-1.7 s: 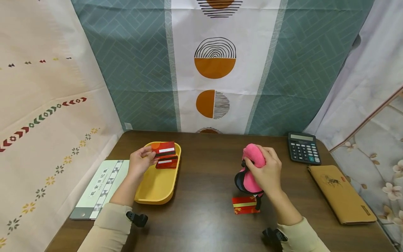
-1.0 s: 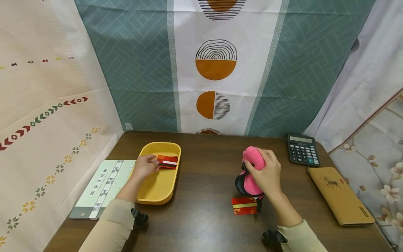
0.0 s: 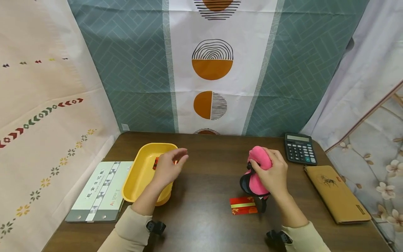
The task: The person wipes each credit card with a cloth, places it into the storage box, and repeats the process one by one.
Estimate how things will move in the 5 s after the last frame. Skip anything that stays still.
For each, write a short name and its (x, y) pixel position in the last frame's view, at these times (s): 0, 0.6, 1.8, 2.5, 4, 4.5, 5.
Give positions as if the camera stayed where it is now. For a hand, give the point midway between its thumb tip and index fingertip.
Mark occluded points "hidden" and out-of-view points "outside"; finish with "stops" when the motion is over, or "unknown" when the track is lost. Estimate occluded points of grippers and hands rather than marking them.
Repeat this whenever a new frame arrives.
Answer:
red credit card: (243, 206) (243, 206) (238, 199) (222, 192) (228, 159) (229, 159) (227, 162)
pink and black cloth: (257, 174) (262, 174) (269, 175) (264, 176) (243, 171) stops
left hand: (186, 154) (217, 172) (234, 200) (216, 190) (223, 157) (223, 158) (220, 160)
right hand: (255, 155) (260, 154) (269, 156) (263, 158) (238, 152) stops

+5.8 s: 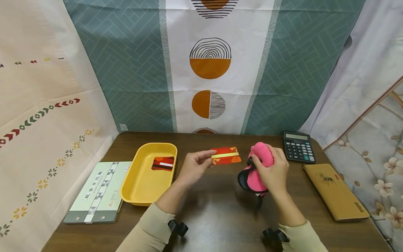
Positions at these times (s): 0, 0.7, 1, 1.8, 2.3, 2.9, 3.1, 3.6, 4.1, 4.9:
red credit card: (225, 155) (224, 153) (227, 155) (243, 148) (222, 158) (203, 151) (188, 148) (162, 147) (164, 156) (164, 163)
pink and black cloth: (257, 170) (245, 172) (241, 170) (230, 173) (240, 172) (247, 172) (247, 172) (246, 173) (246, 173) (252, 178)
left hand: (213, 156) (212, 154) (218, 157) (223, 159) (212, 160) (191, 153) (177, 149) (151, 148) (152, 155) (150, 157)
right hand: (257, 150) (241, 152) (237, 150) (226, 155) (238, 152) (242, 154) (244, 154) (243, 154) (242, 155) (246, 161)

